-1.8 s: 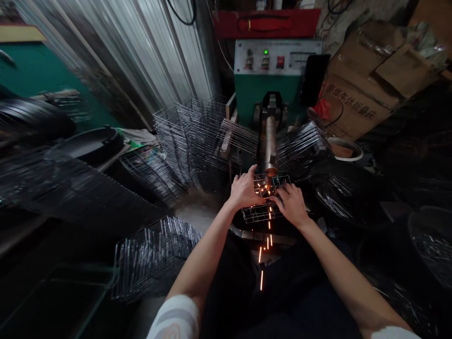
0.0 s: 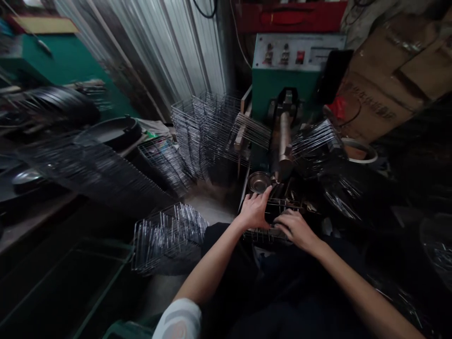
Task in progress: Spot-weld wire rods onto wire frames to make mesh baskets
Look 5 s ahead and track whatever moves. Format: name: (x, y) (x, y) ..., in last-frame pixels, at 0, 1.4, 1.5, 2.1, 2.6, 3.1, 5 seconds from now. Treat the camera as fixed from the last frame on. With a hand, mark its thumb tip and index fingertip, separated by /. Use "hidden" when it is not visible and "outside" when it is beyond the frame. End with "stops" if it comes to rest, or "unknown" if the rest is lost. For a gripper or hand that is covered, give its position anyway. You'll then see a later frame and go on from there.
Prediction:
wire mesh basket: (274, 218) (282, 197) (280, 194) (276, 186) (275, 185) (283, 186) hidden
left hand: (270, 227)/(271, 185) (278, 204)/(272, 160) (278, 200)/(271, 157) (275, 185)/(270, 147) (260, 164)/(262, 164) (261, 187)/(258, 189) (183, 206)/(168, 206)
right hand: (276, 224)/(273, 224) (284, 201)/(278, 199) (284, 196)/(281, 194) (284, 182)/(285, 183) (292, 161)/(291, 162) (313, 170)/(311, 175) (332, 229)/(324, 226)

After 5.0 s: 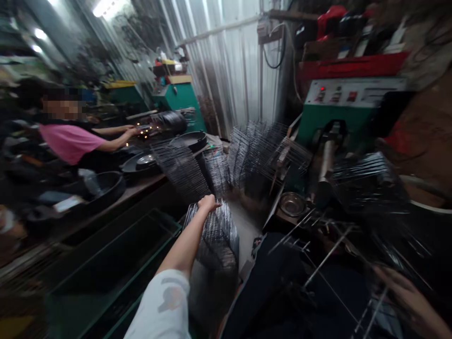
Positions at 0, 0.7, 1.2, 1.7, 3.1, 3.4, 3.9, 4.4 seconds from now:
wire basket frame: (332, 278) (305, 267) (305, 267) hidden (319, 301) (320, 296) (323, 299) (352, 313)
left hand: (228, 202)/(218, 199) (280, 153)/(278, 153) (268, 207)/(269, 206) unknown
right hand: (378, 271)/(368, 266) (402, 210)/(400, 209) (409, 186)/(405, 184) (438, 226)/(418, 215) (370, 326)/(365, 297) (369, 316)/(364, 290) outside/(367, 303) (381, 317)/(384, 260)

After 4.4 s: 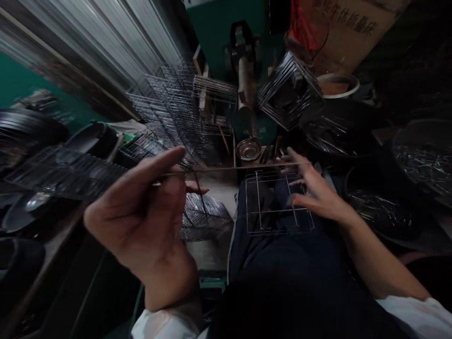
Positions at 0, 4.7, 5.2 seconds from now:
rectangular wire loop: (237, 169) (277, 209) (278, 208)
right hand: (293, 192)/(294, 151) (308, 203)/(304, 194) (307, 204)/(304, 195)

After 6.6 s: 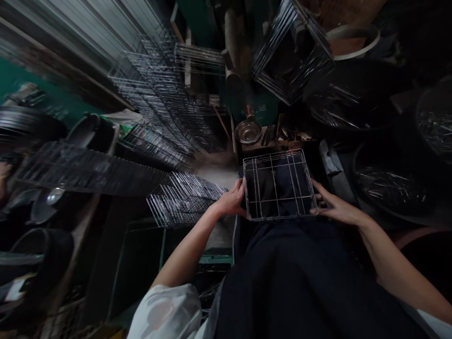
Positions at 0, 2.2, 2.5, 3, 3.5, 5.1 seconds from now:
wire basket frame: (278, 186) (286, 163) (287, 159) (286, 153) (283, 157) (257, 153)
left hand: (249, 218)/(248, 176) (269, 160)/(280, 122) (272, 161)/(283, 121) (271, 156)/(284, 120) (264, 158)/(278, 120) (264, 163)/(266, 120)
right hand: (311, 209)/(310, 178) (438, 149)/(441, 151) (442, 151)/(450, 150) (420, 145)/(425, 144) outside/(451, 145) (451, 122)/outside

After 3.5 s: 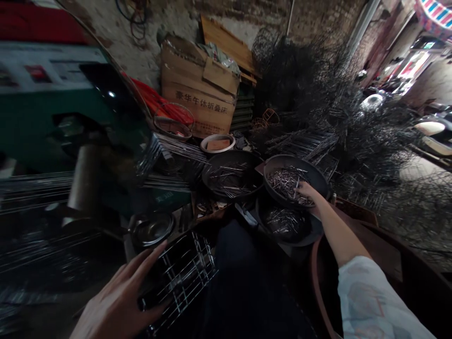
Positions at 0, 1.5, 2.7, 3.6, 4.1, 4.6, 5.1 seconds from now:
wire basket frame: (182, 276) (143, 296) (107, 297) (100, 283) (103, 270) (108, 261) (104, 257)
bunch of short wire rods: (299, 186) (289, 188) (156, 270) (142, 262) (135, 249) (144, 236) (144, 233)
left hand: (158, 293)/(161, 241) (158, 302)/(146, 246) (117, 308)/(109, 269) (110, 293)/(104, 256) (109, 274)/(101, 244) (108, 264)/(101, 235) (107, 261)/(99, 228)
right hand: (291, 186)/(292, 188) (277, 189)/(284, 188) (149, 274)/(129, 278) (131, 265)/(117, 266) (124, 252)/(117, 253) (129, 241)/(135, 241) (132, 238)/(136, 238)

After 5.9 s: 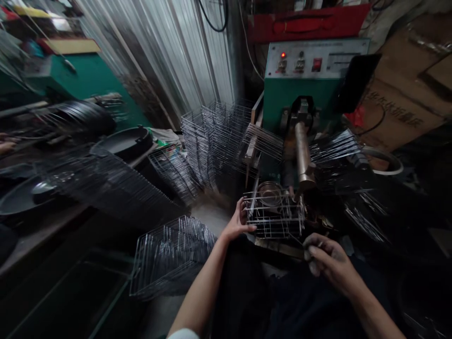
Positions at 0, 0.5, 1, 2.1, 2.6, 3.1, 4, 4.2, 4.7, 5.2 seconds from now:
wire basket frame: (274, 217) (316, 226) (321, 223) (309, 213) (303, 203) (293, 208) (303, 237) (316, 238) (321, 229) (320, 224)
bunch of short wire rods: (315, 249) (306, 239) (313, 240) (310, 217) (308, 204) (325, 217) (319, 251) (311, 245) (316, 245) (312, 234)
left hand: (258, 227)/(247, 196) (299, 242)/(286, 203) (304, 239)/(290, 200) (298, 217)/(284, 187) (293, 209)/(282, 179) (271, 224)/(259, 189) (285, 249)/(285, 209) (297, 247)/(293, 207) (301, 239)/(293, 202) (301, 231)/(292, 197)
right hand: (311, 246)/(304, 245) (301, 238)/(290, 230) (308, 236)/(295, 232) (302, 211)/(301, 212) (301, 202)/(302, 204) (316, 215)/(312, 214) (316, 253)/(307, 251) (306, 244)/(300, 241) (311, 239)/(298, 234) (308, 229)/(297, 226)

